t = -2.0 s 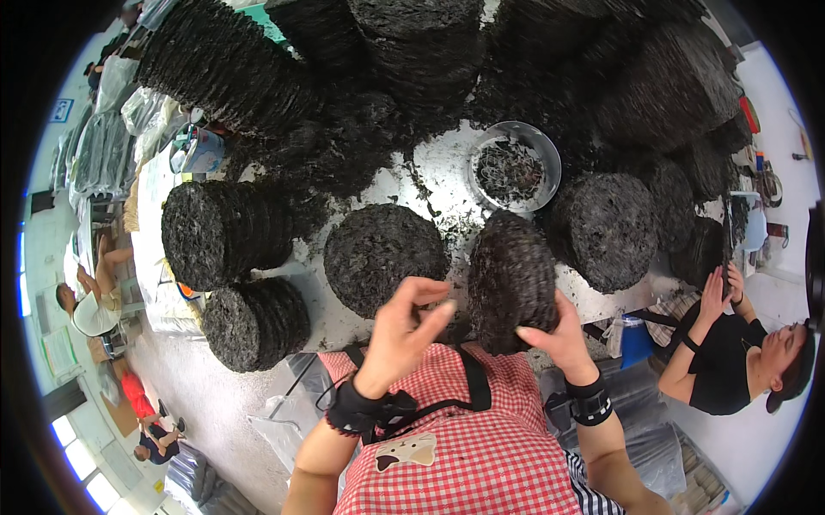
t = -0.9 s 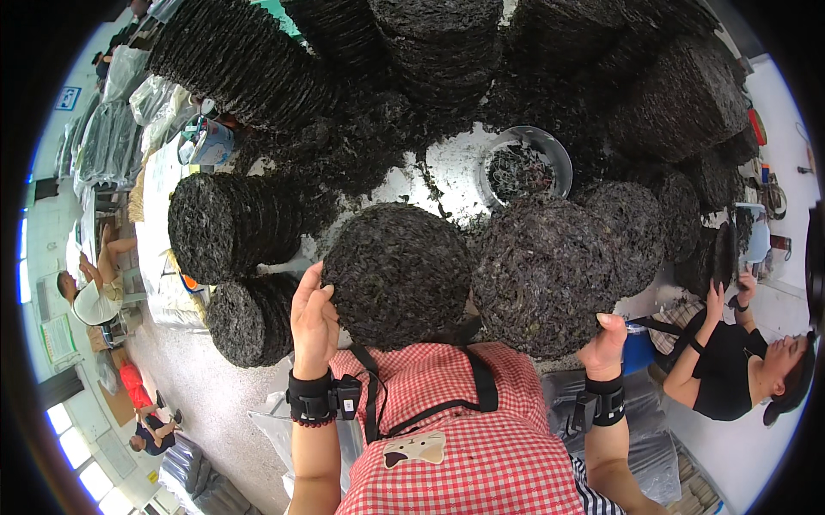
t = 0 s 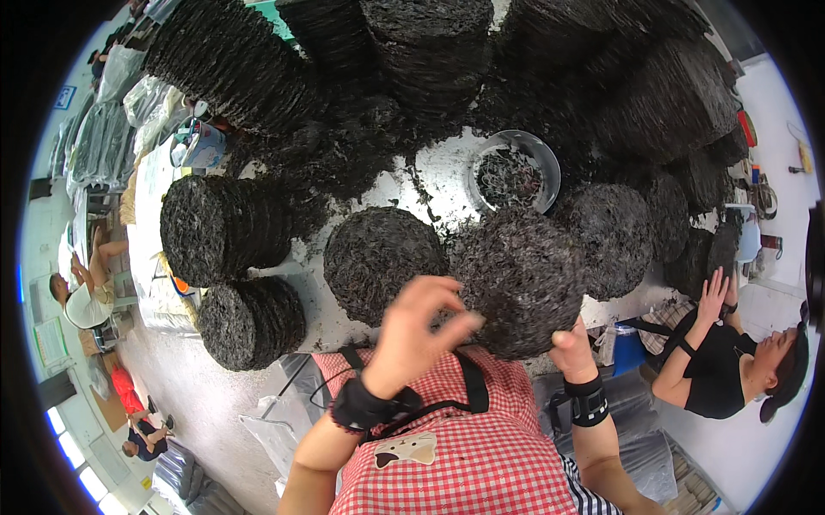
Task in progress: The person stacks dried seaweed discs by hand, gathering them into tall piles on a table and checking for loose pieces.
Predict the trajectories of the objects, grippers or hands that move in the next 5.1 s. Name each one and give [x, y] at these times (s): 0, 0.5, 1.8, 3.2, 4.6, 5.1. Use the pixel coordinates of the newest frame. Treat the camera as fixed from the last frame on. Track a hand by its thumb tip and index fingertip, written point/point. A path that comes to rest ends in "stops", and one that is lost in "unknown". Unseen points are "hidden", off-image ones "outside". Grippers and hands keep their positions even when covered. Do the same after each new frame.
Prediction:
small stack of dried seaweed discs: [516, 281] [524, 286] [515, 284] [533, 291] [394, 261] [379, 262]
dried seaweed disc: hidden [481, 267] [384, 264] hidden hidden hidden
left hand: [474, 326]/[455, 306] [458, 334]/[455, 309] [383, 296]/[365, 275] [318, 295]/[322, 273] [359, 290]/[344, 267] [326, 291]/[312, 274]
right hand: [552, 335]/[543, 291] [541, 331]/[536, 290] [553, 322]/[543, 289] [594, 314]/[570, 297] [584, 287]/[582, 283] [629, 247]/[657, 236]

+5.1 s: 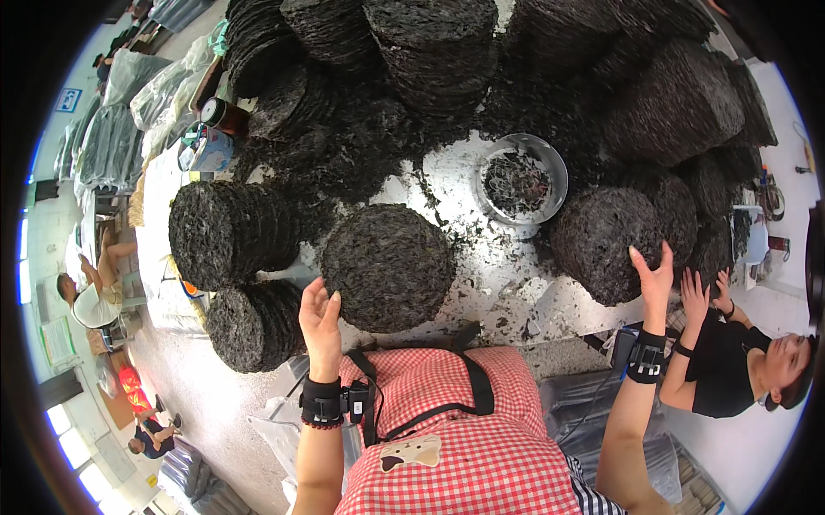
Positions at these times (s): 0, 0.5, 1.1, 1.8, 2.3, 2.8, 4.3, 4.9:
small stack of dried seaweed discs: [611, 243] [598, 255] [593, 265] [521, 292] [517, 293] [515, 296] [503, 303] [505, 302]
left hand: [334, 294]/[320, 278] [333, 294]/[322, 279] [336, 294]/[323, 280] [551, 371]/[542, 328] [545, 363]/[526, 326] [387, 282]/[389, 277] [395, 273]/[392, 272] [375, 273]/[375, 269]
right hand: [636, 251]/[664, 241] [623, 270]/[636, 263] [615, 281]/[632, 272] [547, 320]/[595, 275] [556, 329]/[568, 287] [564, 317]/[562, 285] [542, 323]/[544, 288] [545, 319]/[544, 289]

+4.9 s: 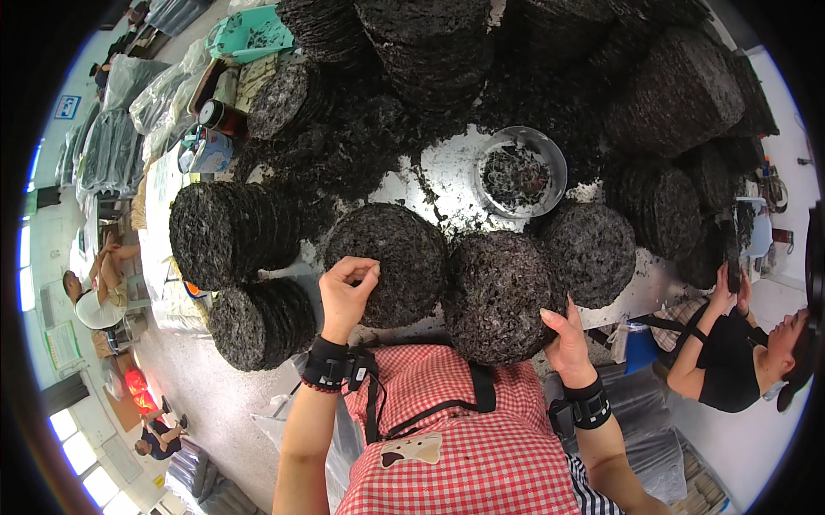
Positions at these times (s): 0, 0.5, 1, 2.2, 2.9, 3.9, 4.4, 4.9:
small stack of dried seaweed discs: [504, 296] [505, 296] [522, 298] [522, 286] [532, 285] [518, 286] stops
dried seaweed disc: hidden hidden hidden hidden [505, 279] [378, 266] stops
left hand: [374, 268]/[374, 265] [369, 260]/[373, 255] [497, 177]/[501, 177] [537, 356]/[516, 322] [516, 344]/[505, 314] [320, 293]/[322, 284] [326, 293]/[318, 279] [345, 292]/[340, 281]
right hand: [546, 313]/[545, 283] [548, 312]/[549, 282] [563, 315]/[566, 286] [553, 341]/[559, 296] [549, 329]/[558, 289] [581, 317]/[566, 285] stops

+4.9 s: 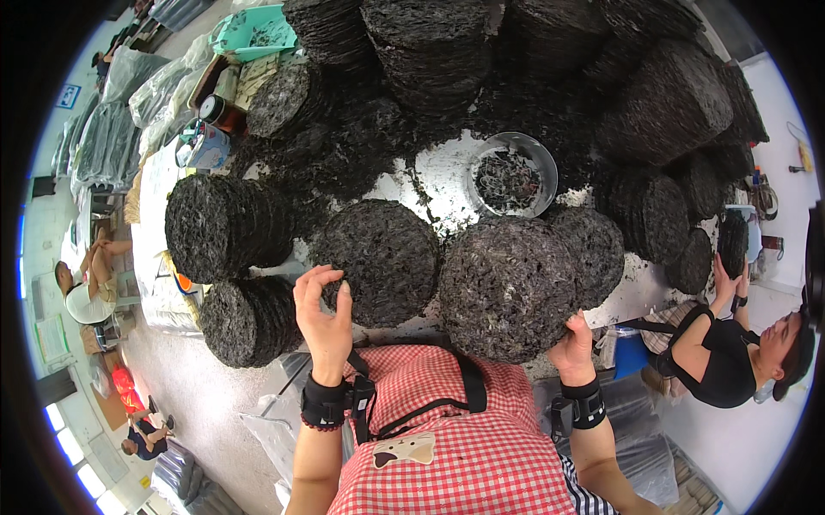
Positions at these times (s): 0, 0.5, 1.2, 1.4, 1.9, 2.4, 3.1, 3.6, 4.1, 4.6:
small stack of dried seaweed discs: [508, 288] [513, 282] [510, 288] [509, 292] [506, 292] [508, 287] [506, 275] [501, 272] [513, 268] [512, 269]
left hand: [339, 288]/[335, 276] [516, 357]/[494, 321] [311, 307]/[307, 295] [314, 305]/[308, 298] [317, 296]/[312, 291] [475, 332]/[483, 309] [510, 312]/[520, 303] [497, 298]/[502, 294] [504, 298]/[507, 291] [511, 280]/[511, 277]
right hand: [568, 318]/[558, 289] [546, 318]/[549, 283] [562, 315]/[554, 284] [560, 319]/[556, 287] [555, 316]/[552, 284] [543, 311]/[545, 280] [504, 322]/[527, 273] [503, 317]/[524, 269] [511, 308]/[531, 264] [509, 312]/[529, 267]

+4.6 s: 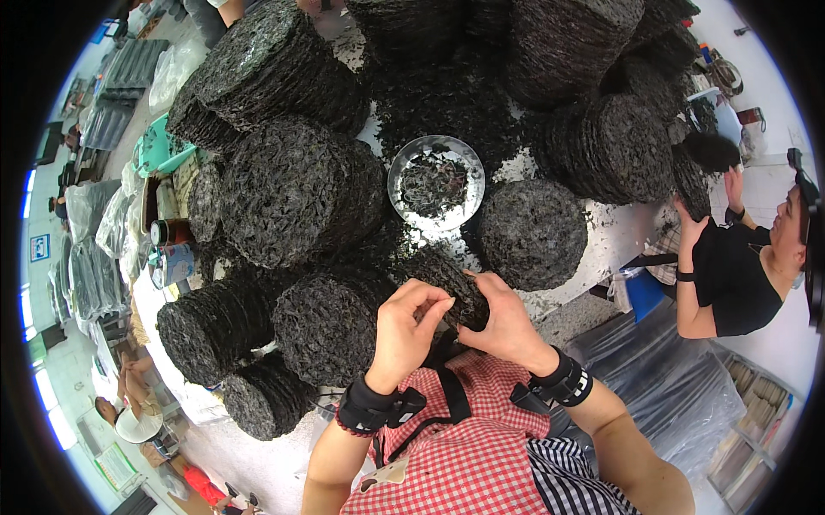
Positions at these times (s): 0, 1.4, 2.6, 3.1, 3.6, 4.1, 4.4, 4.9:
small stack of dried seaweed discs: [447, 287] [447, 303] [456, 307] [457, 327] [463, 320] [455, 321] [445, 336] [456, 326]
left hand: [446, 301]/[445, 299] [400, 246]/[399, 245] [439, 366]/[436, 358] [408, 380]/[404, 374] [369, 374]/[351, 344] [360, 385]/[347, 367] [377, 373]/[371, 367] [381, 359]/[375, 354]
right hand: [463, 327]/[470, 274] [464, 339]/[468, 291] [492, 320]/[489, 283] [531, 333]/[511, 293] [535, 332]/[513, 298] [531, 335]/[505, 302] [532, 337]/[506, 302] [542, 332]/[517, 293]

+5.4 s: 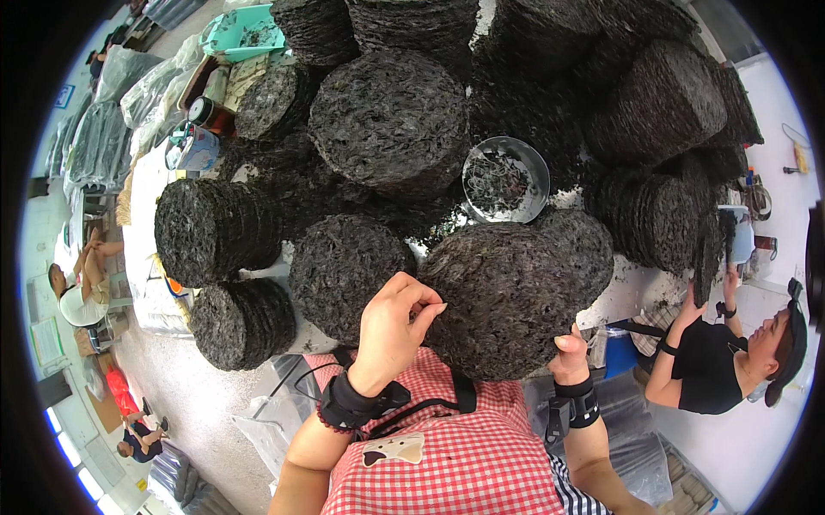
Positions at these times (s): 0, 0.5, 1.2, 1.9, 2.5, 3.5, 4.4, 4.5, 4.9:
small stack of dried seaweed discs: [499, 300] [501, 294] [503, 291] [503, 292] [505, 288] [552, 280] [486, 297] stops
left hand: [438, 307]/[432, 302] [420, 286]/[422, 287] [426, 290]/[432, 279] [430, 290]/[426, 276] [437, 277]/[431, 279] [495, 235]/[494, 235] [511, 373]/[496, 340] [508, 374]/[493, 342] [512, 373]/[484, 344]
right hand: [558, 340]/[546, 298] [564, 326]/[551, 294] [566, 323]/[553, 296] [568, 324]/[554, 295] [567, 320]/[554, 294] [596, 323]/[591, 293] [532, 358]/[534, 304] [533, 360]/[533, 303] [519, 363]/[522, 304]

